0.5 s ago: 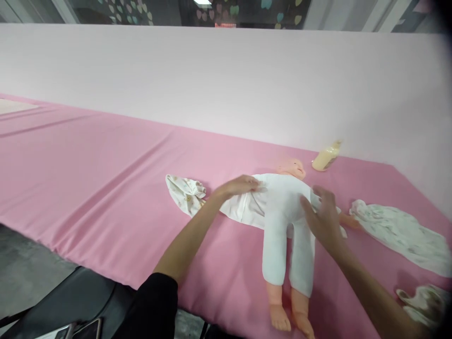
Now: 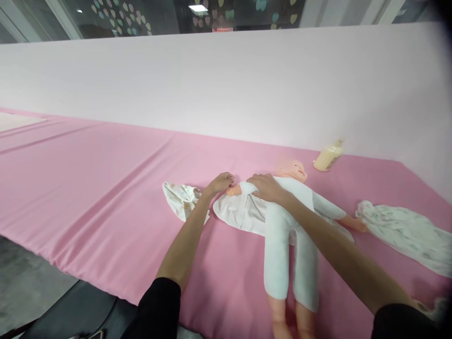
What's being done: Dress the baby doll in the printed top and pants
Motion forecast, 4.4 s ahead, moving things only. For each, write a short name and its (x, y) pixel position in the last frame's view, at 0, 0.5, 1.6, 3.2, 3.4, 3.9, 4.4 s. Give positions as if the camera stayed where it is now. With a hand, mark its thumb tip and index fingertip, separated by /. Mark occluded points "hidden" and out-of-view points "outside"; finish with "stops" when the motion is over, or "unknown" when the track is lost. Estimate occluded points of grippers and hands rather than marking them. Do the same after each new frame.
white printed baby top: (248, 211) (250, 211) (251, 211) (250, 213) (252, 211) (253, 214) (260, 208)
right hand: (255, 191)/(248, 185) (255, 185)/(252, 172) (254, 186)/(254, 185) (252, 196)/(251, 198) (270, 186)/(268, 180) (319, 201)/(319, 209) (305, 201)/(305, 210)

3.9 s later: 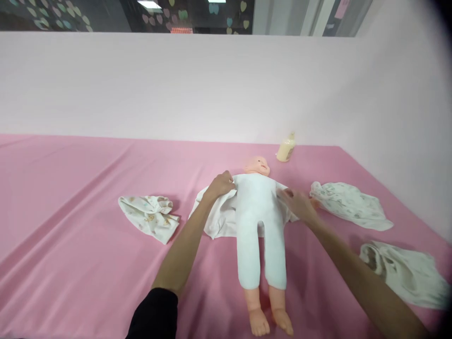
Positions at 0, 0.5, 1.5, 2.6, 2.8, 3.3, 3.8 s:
white printed baby top: (225, 213) (227, 206) (225, 204) (226, 195) (235, 189) (235, 189) (277, 207)
left hand: (235, 187)/(233, 181) (255, 174)/(257, 172) (235, 179)/(230, 175) (257, 183)/(254, 175) (283, 191)/(282, 184) (292, 185)/(292, 177) (291, 181)/(292, 172)
right hand: (278, 190)/(280, 197) (266, 192)/(269, 200) (266, 193)/(270, 199) unknown

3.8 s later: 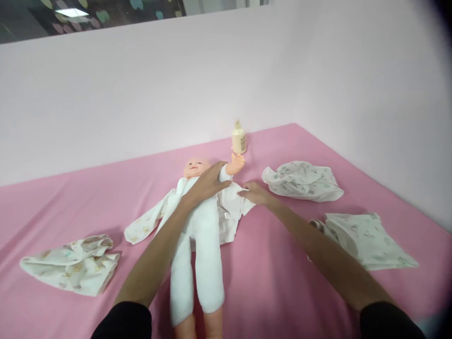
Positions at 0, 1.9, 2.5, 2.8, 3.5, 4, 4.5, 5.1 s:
baby doll: (198, 224) (191, 231) (196, 228) stops
left hand: (230, 180)/(231, 169) (240, 183)/(238, 179) (250, 186)/(240, 188) (248, 189)/(239, 192) (243, 187)/(234, 187) (239, 190)/(238, 189) (239, 192)/(239, 194) (239, 189)/(235, 191)

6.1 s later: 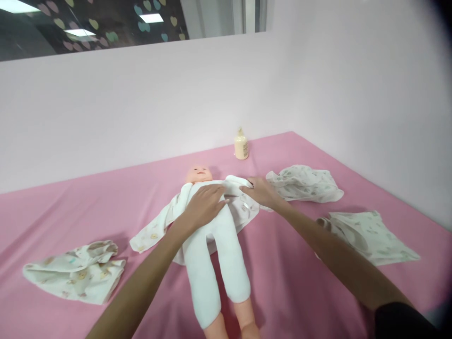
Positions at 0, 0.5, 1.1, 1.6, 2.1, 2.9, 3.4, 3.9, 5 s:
white printed baby top: (239, 205) (183, 228) (195, 220) (194, 209) (203, 219) (205, 220) (210, 219) stops
left hand: (225, 199)/(225, 193) (185, 208)/(181, 207) (190, 211)/(193, 203) (194, 241)/(199, 215) (193, 197)/(184, 208) (194, 186)/(195, 190) (199, 191)/(201, 189) (198, 189)/(204, 189) (196, 189)/(201, 191)
right hand: (243, 188)/(254, 190) (220, 187)/(226, 192) (201, 205)/(201, 208) (208, 233)/(204, 234) (204, 186)/(215, 188) (197, 188)/(202, 187) (200, 188)/(203, 187) (197, 185)/(198, 182) (201, 188)/(200, 188)

